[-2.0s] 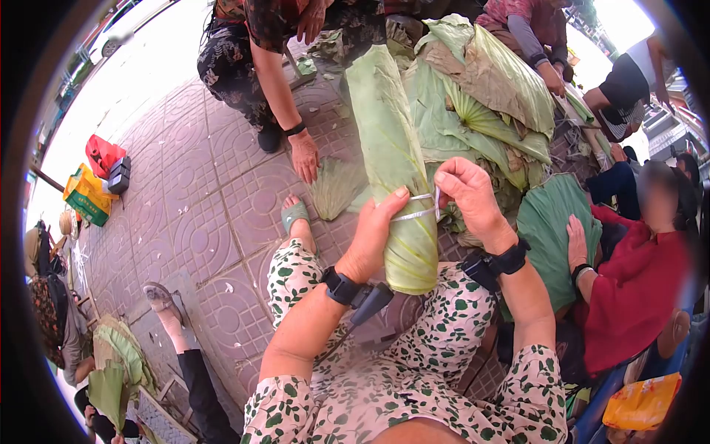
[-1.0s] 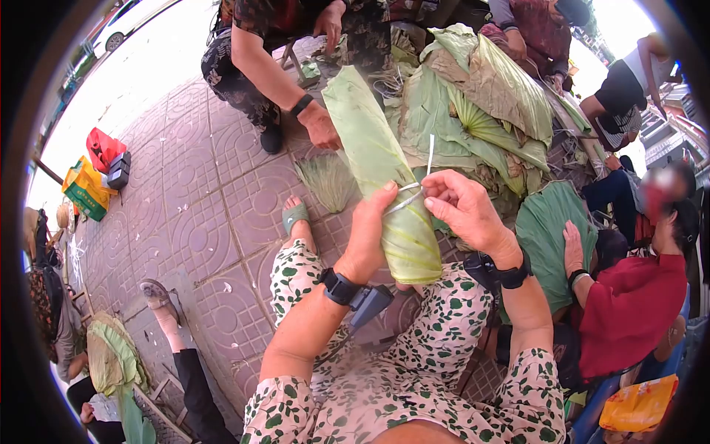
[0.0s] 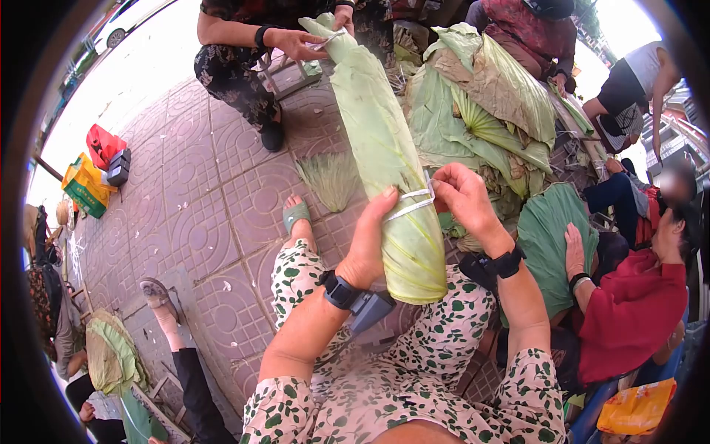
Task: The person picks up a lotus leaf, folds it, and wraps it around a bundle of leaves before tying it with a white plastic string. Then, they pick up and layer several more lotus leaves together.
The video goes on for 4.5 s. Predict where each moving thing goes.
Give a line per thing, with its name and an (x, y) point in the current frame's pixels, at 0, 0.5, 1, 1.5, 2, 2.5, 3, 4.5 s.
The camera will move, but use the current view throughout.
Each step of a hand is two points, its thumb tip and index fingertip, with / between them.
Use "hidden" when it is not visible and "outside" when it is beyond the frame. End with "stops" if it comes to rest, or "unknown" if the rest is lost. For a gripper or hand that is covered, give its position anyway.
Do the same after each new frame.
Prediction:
bundle of lotus leaves: (389, 172) (418, 177) (412, 179) (396, 176) (385, 168) (394, 172) (398, 167) (414, 170)
white plastic string: (424, 198) (442, 224) (438, 215) (435, 211) (404, 220) (418, 223) (417, 220) (413, 187)
left hand: (385, 186)/(422, 194) (415, 203)/(431, 200) (407, 204)/(433, 208) (396, 196)/(423, 201) (394, 193)/(408, 190) (409, 205)/(399, 194) (409, 197)/(397, 186) (399, 199)/(383, 183)
right hand: (436, 184)/(434, 184) (447, 173)/(443, 175) (463, 165)/(454, 161) (448, 173)/(438, 155) (446, 186)/(430, 172) (424, 219)/(401, 195) (426, 208)/(408, 187) (433, 197)/(420, 184)

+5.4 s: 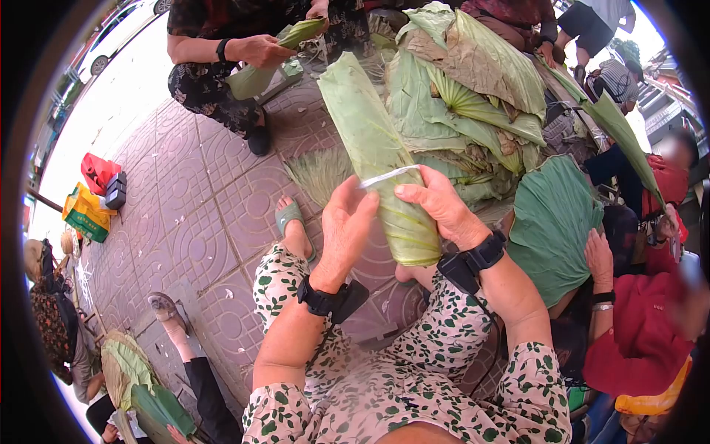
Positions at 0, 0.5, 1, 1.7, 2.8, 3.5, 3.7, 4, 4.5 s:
bundle of lotus leaves: (383, 160) (384, 161) (385, 160) (392, 149) (370, 156) (367, 158) stops
white plastic string: (385, 175) (386, 176) (387, 175) (371, 177) (364, 181) (361, 181) stops
left hand: (371, 194)/(354, 177) (372, 195)/(355, 178) (375, 196)/(358, 180) (357, 180)/(359, 181) (358, 188)/(346, 168) (359, 190)/(345, 169) stops
right hand: (402, 187)/(392, 174) (401, 187)/(392, 173) (402, 186)/(393, 174) (417, 177)/(397, 166) (398, 187)/(387, 178) stops

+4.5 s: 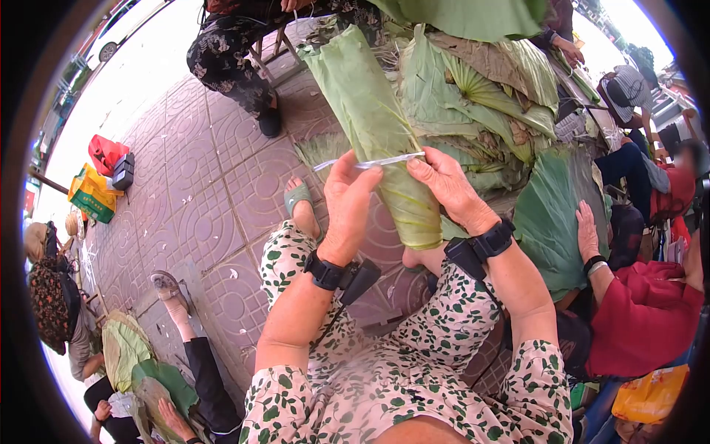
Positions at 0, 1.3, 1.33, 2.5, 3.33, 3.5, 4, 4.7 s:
bundle of lotus leaves: (380, 139) (395, 167) (394, 170) (406, 162) (416, 158) (410, 158) (378, 149) (362, 183)
white plastic string: (374, 162) (394, 195) (394, 198) (387, 165) (523, 205) (527, 270) (508, 303) hidden
left hand: (375, 169)/(362, 151) (402, 201)/(393, 188) (403, 204)/(393, 191) (407, 190)/(386, 161) (399, 177)/(393, 153) (389, 171)/(386, 150) (358, 166)/(355, 142) (314, 274)/(293, 232)

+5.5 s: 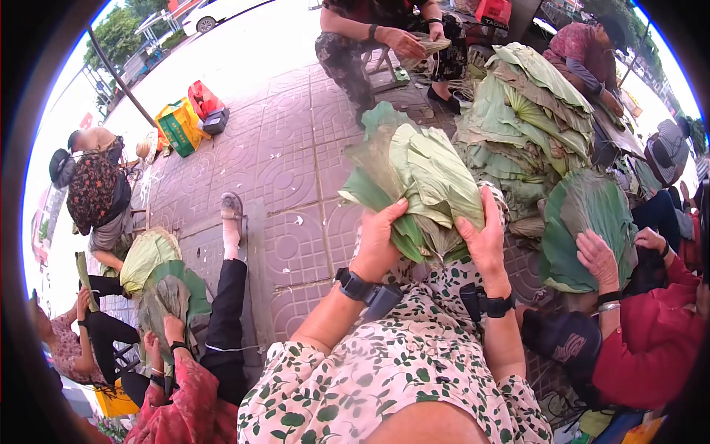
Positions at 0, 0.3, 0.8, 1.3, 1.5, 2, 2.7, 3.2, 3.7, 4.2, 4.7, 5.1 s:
bundle of lotus leaves: (417, 183) (397, 177) (458, 172) (425, 147) (415, 154) (414, 159) (418, 157) (405, 168) (424, 185) (436, 176) (429, 170) (434, 163)
left hand: (402, 199)/(405, 187) (398, 211)/(404, 195) (408, 183)/(407, 175) (436, 172)/(422, 164) (422, 176)/(410, 166) (424, 180)/(420, 170) (419, 176)/(416, 173) (394, 207)/(395, 195) (363, 174)/(349, 154) (426, 215)/(437, 198) (428, 223)/(438, 196) (429, 219)/(443, 186)
right hand: (457, 218)/(480, 190) (434, 225)/(439, 205) (476, 233)/(478, 213) (440, 185)/(438, 168) (447, 181)/(443, 172) (452, 209)/(456, 177) (446, 201)/(449, 176) (473, 186)/(473, 173) (492, 202)/(484, 198) (508, 214)/(504, 208) (477, 197)/(486, 178) (474, 171)/(466, 165)

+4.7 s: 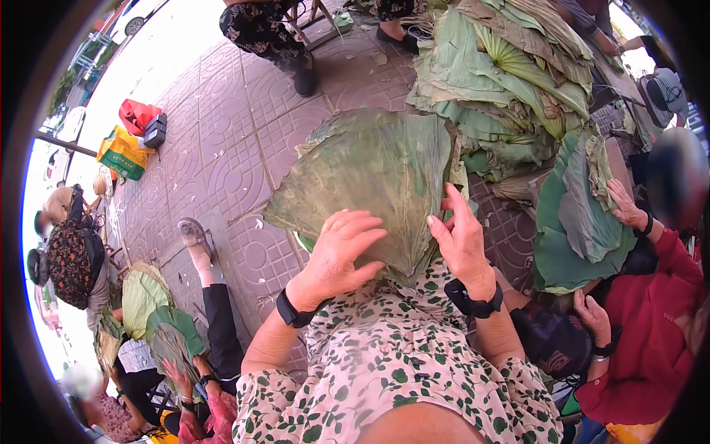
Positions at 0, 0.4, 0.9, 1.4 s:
bundle of lotus leaves: (368, 192) (370, 194) (401, 198) (387, 177)
left hand: (375, 267)/(383, 233) (374, 265)/(386, 225) (365, 223)/(371, 201) (361, 225)/(383, 201)
right hand: (438, 218)/(451, 187) (426, 210)/(417, 185) (562, 251)/(560, 213) (694, 288)/(703, 236)

